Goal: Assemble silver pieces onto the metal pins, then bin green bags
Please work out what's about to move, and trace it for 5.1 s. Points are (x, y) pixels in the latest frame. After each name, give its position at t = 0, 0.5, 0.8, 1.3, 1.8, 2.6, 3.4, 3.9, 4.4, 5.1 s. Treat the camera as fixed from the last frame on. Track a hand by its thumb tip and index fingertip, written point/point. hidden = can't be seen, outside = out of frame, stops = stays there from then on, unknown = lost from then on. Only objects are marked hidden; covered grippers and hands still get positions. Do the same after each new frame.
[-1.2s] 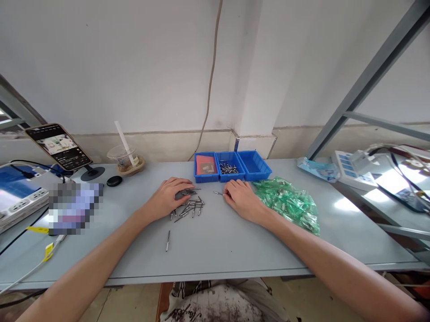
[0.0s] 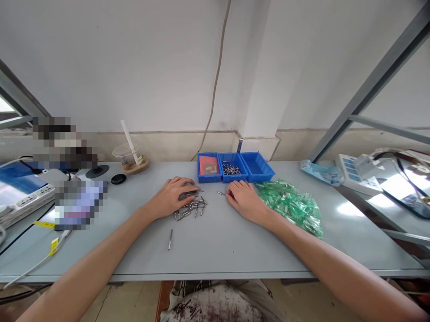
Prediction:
left hand: (194, 197)/(201, 190) (192, 196)/(196, 190) (191, 195)/(194, 189) (183, 198)/(177, 193) (171, 189)/(167, 193) (188, 197)/(184, 199) (188, 197)/(192, 190) (191, 198)/(197, 190) (190, 197)/(192, 189) (189, 196)/(190, 188)

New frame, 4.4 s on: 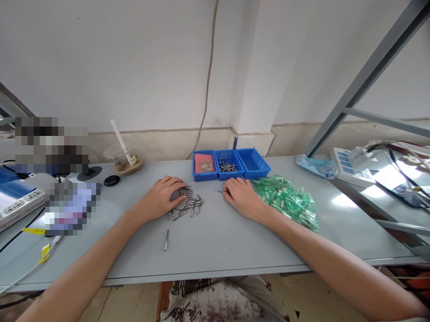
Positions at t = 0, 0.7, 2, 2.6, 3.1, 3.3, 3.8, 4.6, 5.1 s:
left hand: (186, 196)/(188, 188) (185, 195)/(186, 187) (185, 195)/(186, 185) (185, 196)/(186, 185) (190, 202)/(191, 199) (190, 205)/(191, 200) (187, 204)/(190, 198) (182, 200)/(184, 198) (182, 199)/(182, 201)

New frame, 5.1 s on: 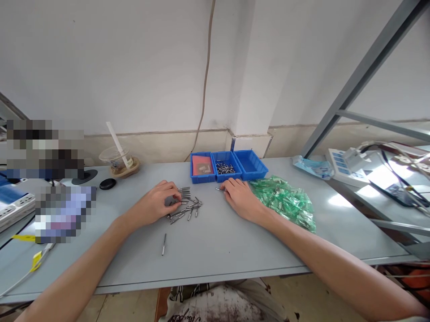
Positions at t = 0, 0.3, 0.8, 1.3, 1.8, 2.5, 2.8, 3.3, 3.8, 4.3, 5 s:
metal pin: (219, 189) (220, 182) (221, 179) stops
right hand: (227, 191)/(222, 191) (227, 186)/(223, 187) (226, 186)/(225, 186) (226, 187)/(226, 186) (225, 186)/(225, 186) (225, 181)/(224, 182) stops

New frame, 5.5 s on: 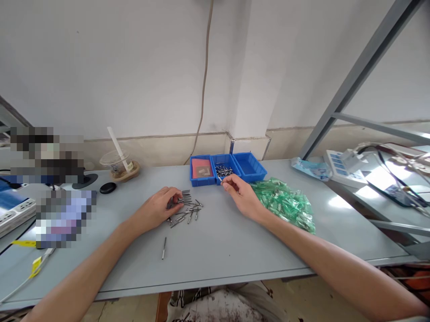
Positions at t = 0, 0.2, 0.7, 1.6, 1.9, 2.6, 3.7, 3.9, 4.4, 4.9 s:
left hand: (181, 204)/(181, 200) (182, 205)/(182, 199) (183, 205)/(188, 191) (185, 204)/(189, 194) (185, 202)/(188, 196) (182, 200)/(187, 197) (181, 200)/(187, 198) (180, 200)/(186, 198) (181, 200)/(186, 196) (183, 202)/(188, 200)

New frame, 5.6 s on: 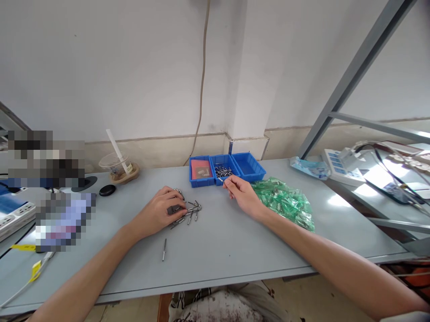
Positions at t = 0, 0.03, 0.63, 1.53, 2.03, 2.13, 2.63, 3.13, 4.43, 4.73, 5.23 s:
bunch of metal pins: (179, 195) (179, 195) (179, 194) (180, 194) (179, 195) (180, 195) (181, 192) (185, 191) stops
left hand: (185, 210)/(186, 210) (185, 210)/(186, 210) (178, 203)/(177, 206) (178, 203)/(180, 203) (177, 202)/(178, 202) (177, 201)/(176, 201) (176, 195)/(175, 194) (179, 193)/(180, 193) (168, 209)/(171, 207) (171, 207)/(172, 205) (175, 200)/(176, 200)

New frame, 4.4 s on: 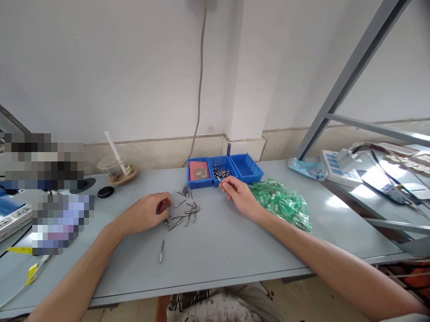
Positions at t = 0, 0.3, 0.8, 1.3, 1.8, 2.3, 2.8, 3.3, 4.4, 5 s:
metal pin: hidden hidden hidden hidden hidden (192, 204) (202, 203) (206, 205) (217, 193) (215, 194)
left hand: (165, 210)/(169, 209) (169, 208)/(170, 207) (173, 202)/(174, 201) (173, 202)/(175, 203) (180, 197)/(181, 198) (187, 209)/(189, 208) (178, 203)/(182, 203) (178, 200)/(179, 201) (178, 202)/(182, 202) (190, 210)/(201, 202)
right hand: (224, 183)/(221, 188) (223, 183)/(221, 188) (223, 184)/(220, 188) (223, 184)/(223, 185) (224, 177)/(225, 186) (204, 223)/(192, 208) (209, 207)/(206, 208) (211, 207)/(208, 209) (216, 193)/(220, 194) (215, 193)/(218, 195)

